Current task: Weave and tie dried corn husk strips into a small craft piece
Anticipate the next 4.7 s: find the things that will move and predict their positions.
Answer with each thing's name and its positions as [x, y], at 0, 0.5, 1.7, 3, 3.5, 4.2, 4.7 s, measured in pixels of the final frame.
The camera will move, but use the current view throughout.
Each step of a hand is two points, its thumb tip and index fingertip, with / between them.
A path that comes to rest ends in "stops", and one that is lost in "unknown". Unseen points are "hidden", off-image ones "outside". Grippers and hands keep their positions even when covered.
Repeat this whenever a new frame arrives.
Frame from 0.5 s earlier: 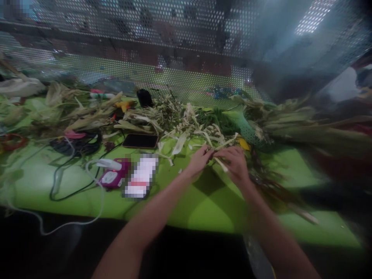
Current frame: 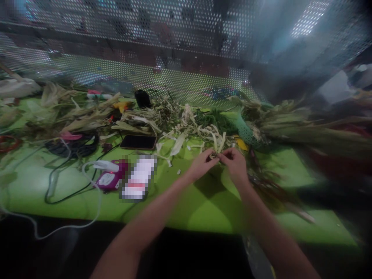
woven corn husk strips: [217, 153] [213, 151] [219, 155] [216, 158] [213, 159] [204, 157] [207, 152]
left hand: [219, 158]/[216, 159] [211, 150]/[210, 154] [218, 162]/[217, 166] [213, 164]/[211, 166] [215, 164]/[213, 167] [207, 145]/[205, 147] [209, 148]/[206, 150]
right hand: [218, 154]/[223, 156] [218, 153]/[216, 152] [223, 151]/[223, 147] [219, 158]/[218, 159] [217, 161]/[209, 157] [206, 165]/[201, 166] [206, 158]/[208, 161]

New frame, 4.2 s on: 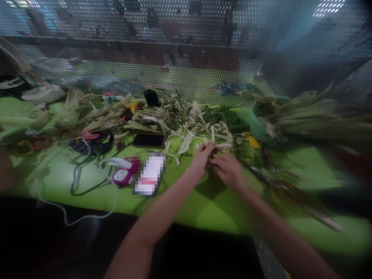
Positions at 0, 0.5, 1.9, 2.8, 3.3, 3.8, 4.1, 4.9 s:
woven corn husk strips: [213, 155] [216, 150] [227, 153] [228, 160] [224, 152] [221, 151] [219, 151] [215, 151]
left hand: [216, 143]/[213, 145] [218, 146]/[215, 147] [230, 156]/[229, 156] [233, 165]/[233, 168] [224, 150]/[230, 158] [220, 147]/[222, 151] [220, 146]/[220, 151] [215, 144]/[215, 149]
right hand: [215, 163]/[210, 164] [215, 156]/[217, 159] [228, 151]/[228, 152] [227, 153]/[227, 153] [236, 147]/[240, 140] [228, 152]/[229, 155] [230, 150]/[231, 150] [220, 161]/[222, 165]

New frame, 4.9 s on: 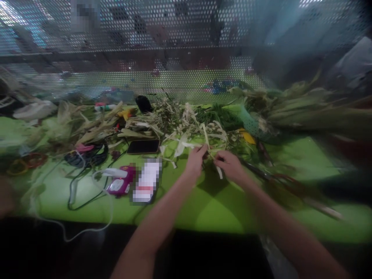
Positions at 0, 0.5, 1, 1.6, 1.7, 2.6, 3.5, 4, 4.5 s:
woven corn husk strips: [210, 151] [214, 151] [217, 151] [224, 152] [224, 153] [219, 154] [215, 150] [217, 151] [213, 149]
left hand: [209, 144]/[209, 149] [213, 146]/[215, 148] [216, 147]/[214, 154] [225, 155]/[225, 161] [225, 156]/[224, 163] [221, 159]/[222, 162] [213, 146]/[216, 152] [218, 149]/[215, 156] [216, 149]/[212, 154]
right hand: [216, 161]/[218, 165] [221, 150]/[221, 150] [224, 150]/[226, 150] [224, 149]/[227, 151] [226, 147]/[229, 151] [221, 153]/[220, 152] [223, 151]/[223, 153] [224, 149]/[225, 151] [222, 153]/[219, 149]

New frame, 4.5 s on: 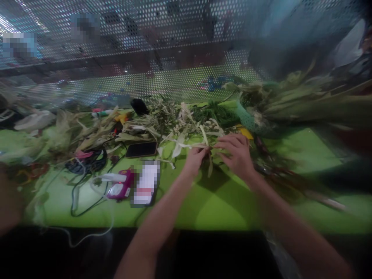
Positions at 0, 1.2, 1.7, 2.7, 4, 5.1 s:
woven corn husk strips: [209, 147] [215, 150] [211, 147] [214, 151] [214, 148] [217, 149]
left hand: [212, 147]/[210, 152] [219, 156]/[217, 154] [213, 149]/[213, 151] [220, 157]/[216, 163] unknown

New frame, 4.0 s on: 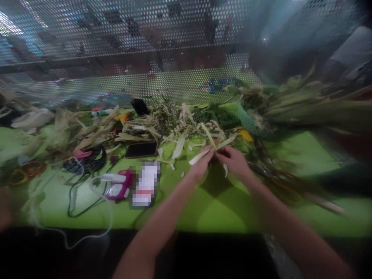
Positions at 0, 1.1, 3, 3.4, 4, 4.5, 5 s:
right hand: [215, 154]/[217, 156] [221, 152]/[221, 151] [218, 154]/[217, 152] [222, 151]/[222, 149] [215, 161]/[205, 159] [215, 157]/[213, 156] [220, 150]/[223, 151]

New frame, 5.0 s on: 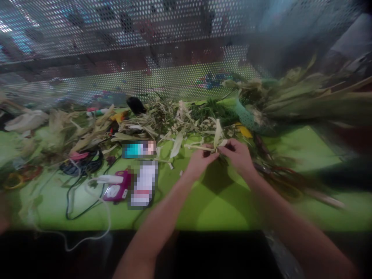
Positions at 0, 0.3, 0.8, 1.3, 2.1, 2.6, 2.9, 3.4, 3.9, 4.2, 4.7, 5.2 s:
woven corn husk strips: [215, 149] [207, 147] [212, 150] [212, 149] [214, 153] [217, 152] [218, 152] [214, 156] [212, 156] [208, 157] [212, 155] [207, 153]
left hand: [219, 153]/[215, 150] [209, 148]/[208, 148] [215, 156]/[216, 153] [215, 151]/[216, 152] [215, 159]/[216, 161] [217, 155]/[220, 161] [215, 155]/[220, 161] [209, 155]/[213, 161] [210, 157]/[212, 165] [208, 156]/[210, 163] [210, 156]/[212, 160] [204, 150]/[204, 156]
right hand: [218, 147]/[221, 148] [220, 148]/[218, 148] [217, 151]/[216, 148] [219, 148]/[219, 148] [214, 153]/[213, 152] [215, 153]/[215, 147] [222, 146]/[223, 145] [218, 156]/[216, 156] [218, 160]/[216, 163] [215, 162]/[208, 163] [214, 157]/[212, 152] [211, 159]/[208, 155]

